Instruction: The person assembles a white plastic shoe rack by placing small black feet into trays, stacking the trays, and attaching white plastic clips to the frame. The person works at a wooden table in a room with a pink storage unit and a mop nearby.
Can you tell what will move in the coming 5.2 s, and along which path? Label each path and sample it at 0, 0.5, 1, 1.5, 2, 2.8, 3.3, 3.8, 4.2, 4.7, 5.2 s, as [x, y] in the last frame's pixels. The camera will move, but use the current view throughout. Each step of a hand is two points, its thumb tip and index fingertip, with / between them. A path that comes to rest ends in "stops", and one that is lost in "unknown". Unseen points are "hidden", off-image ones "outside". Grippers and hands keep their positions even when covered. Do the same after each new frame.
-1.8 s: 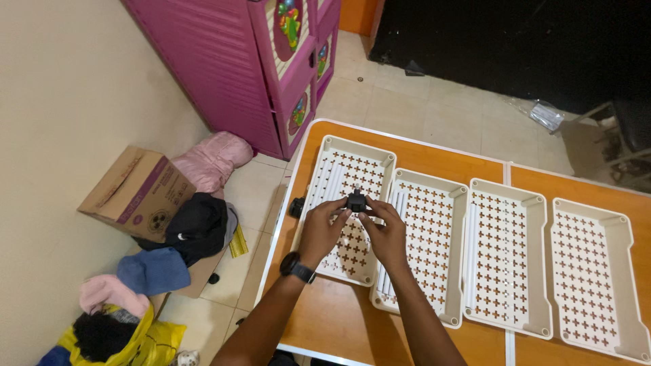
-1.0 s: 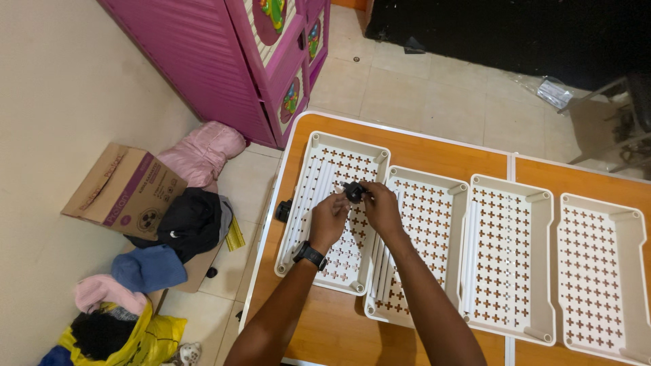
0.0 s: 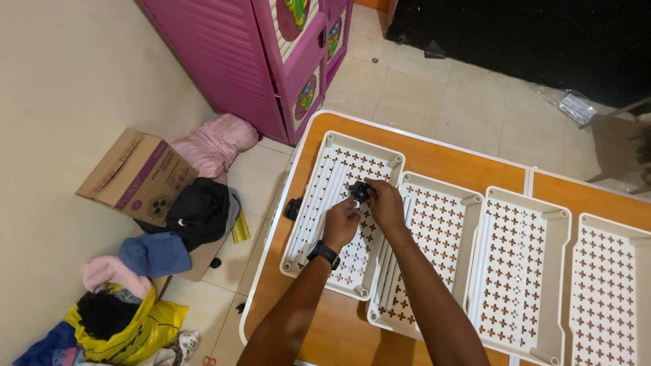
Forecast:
black caster wheel: [293, 208] [293, 208] [293, 208] [290, 215] [284, 218] [283, 226] [264, 236] [266, 254] [308, 254] [350, 236] [359, 211]
left hand: [357, 212]/[352, 196] [355, 208]/[352, 187] [272, 216]/[278, 192] [288, 219]/[294, 199] [282, 216]/[282, 204] [287, 237]/[293, 212] [267, 239]/[270, 224] [259, 252]/[263, 225] [293, 259]/[301, 234] [341, 237]/[345, 225] [348, 211]/[349, 203]
right hand: [371, 190]/[366, 180] [362, 192]/[365, 178] [323, 221]/[326, 205] [307, 238]/[310, 222] [294, 242]/[297, 226] [298, 242]/[301, 229] [272, 258]/[275, 227] [271, 264]/[280, 239] [321, 265]/[336, 238] [353, 246]/[362, 222] [358, 218]/[370, 204]

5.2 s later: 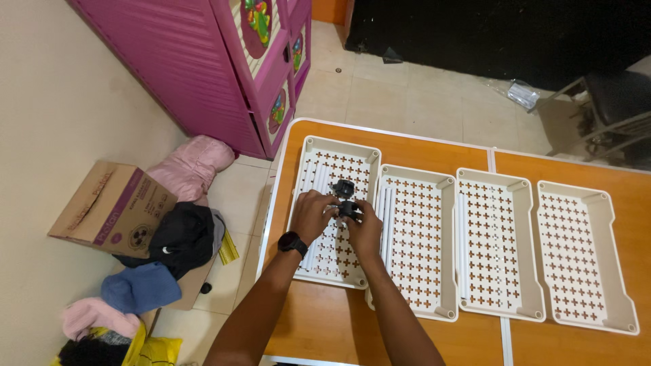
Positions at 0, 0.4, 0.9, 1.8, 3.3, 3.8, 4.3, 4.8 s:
black caster wheel: [347, 209] [344, 209] [344, 210] [344, 208] [358, 198] stops
left hand: [336, 211]/[337, 204] [334, 209]/[336, 202] [333, 210]/[335, 205] [328, 213]/[332, 202] outside outside outside outside
right hand: [346, 217]/[356, 203] [346, 215]/[353, 208] [348, 217]/[351, 211] [342, 218]/[354, 209] outside outside outside outside/[203, 364]

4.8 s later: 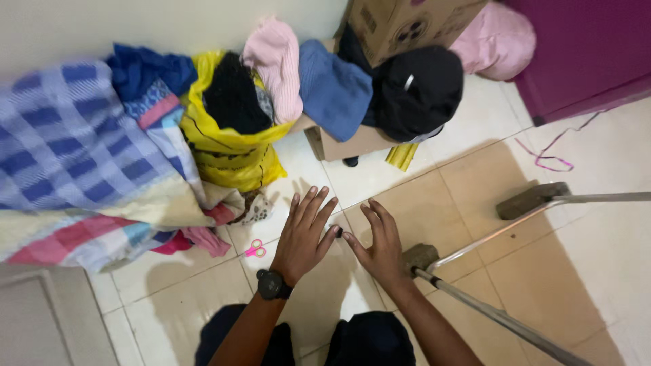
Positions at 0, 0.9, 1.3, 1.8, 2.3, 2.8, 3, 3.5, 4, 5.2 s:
black caster wheel: [338, 232] [338, 232] [338, 232] [361, 217] [365, 222] [405, 214] [622, 241] hidden hidden hidden
left hand: [336, 228]/[334, 199] [329, 232]/[328, 218] [336, 242]/[337, 224] [340, 240]/[342, 227] [358, 228]/[350, 215] [379, 227]/[365, 204] [399, 242]/[398, 212] outside unknown
right hand: [345, 234]/[365, 205] [352, 240]/[358, 222] [348, 242]/[352, 227] [348, 243]/[349, 230] [361, 226]/[364, 214] [392, 225]/[389, 203] [402, 246]/[429, 207] outside unknown

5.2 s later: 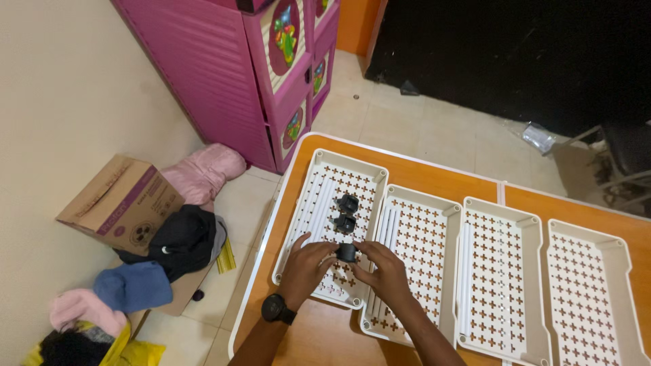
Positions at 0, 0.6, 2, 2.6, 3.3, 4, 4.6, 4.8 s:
left hand: [335, 259]/[336, 247] [338, 250]/[338, 241] [327, 249]/[327, 229] [190, 331]/[172, 301] outside outside outside/[166, 362] [186, 358]/[177, 355]
right hand: [354, 266]/[356, 243] [353, 257]/[356, 240] [340, 263]/[346, 243] [209, 332]/[210, 294] outside outside [190, 345]/[184, 335] [199, 337]/[195, 329]

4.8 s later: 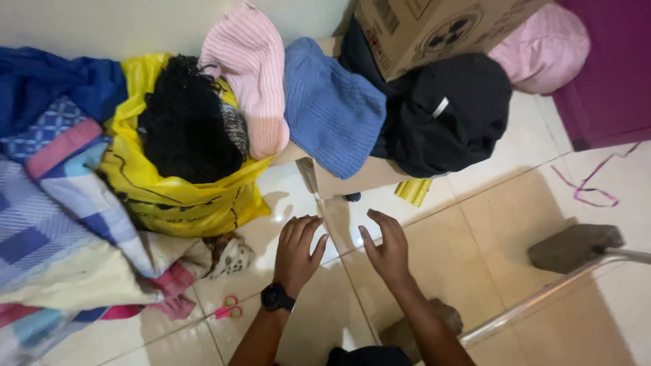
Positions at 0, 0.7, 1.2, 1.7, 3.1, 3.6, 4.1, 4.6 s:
black caster wheel: [353, 196] [353, 196] [353, 198] [348, 215] hidden hidden hidden hidden
left hand: [326, 234]/[320, 218] [341, 219]/[334, 198] [344, 212]/[343, 194] [339, 219]/[338, 211] unknown
right hand: [362, 228]/[370, 214] [354, 210]/[368, 193] [349, 206]/[359, 195] [350, 217]/[353, 204] unknown

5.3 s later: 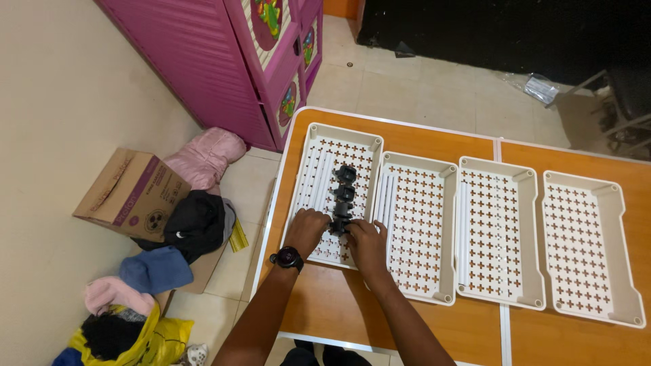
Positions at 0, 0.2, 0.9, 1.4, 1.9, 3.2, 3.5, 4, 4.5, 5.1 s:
white perforated plastic tray: [414, 227] [414, 227] [414, 227] [414, 227] [414, 227] [416, 266] [415, 268] [417, 275] [417, 265] [350, 197]
left hand: [322, 224]/[323, 229] [324, 224]/[325, 228] [322, 226]/[328, 223] [333, 249]/[334, 244] [359, 280]/[353, 272] [364, 297]/[355, 299] [370, 291]/[361, 285] [369, 298]/[367, 279] [358, 296]/[357, 279] [299, 225]/[290, 228]
right hand: [349, 238]/[347, 229] [347, 236]/[346, 227] [345, 240]/[345, 236] [333, 304]/[326, 299] [424, 296]/[424, 289] [444, 340]/[449, 330] [450, 320]/[457, 312] [449, 326]/[455, 318] [461, 324]/[469, 314] [394, 243]/[401, 233]

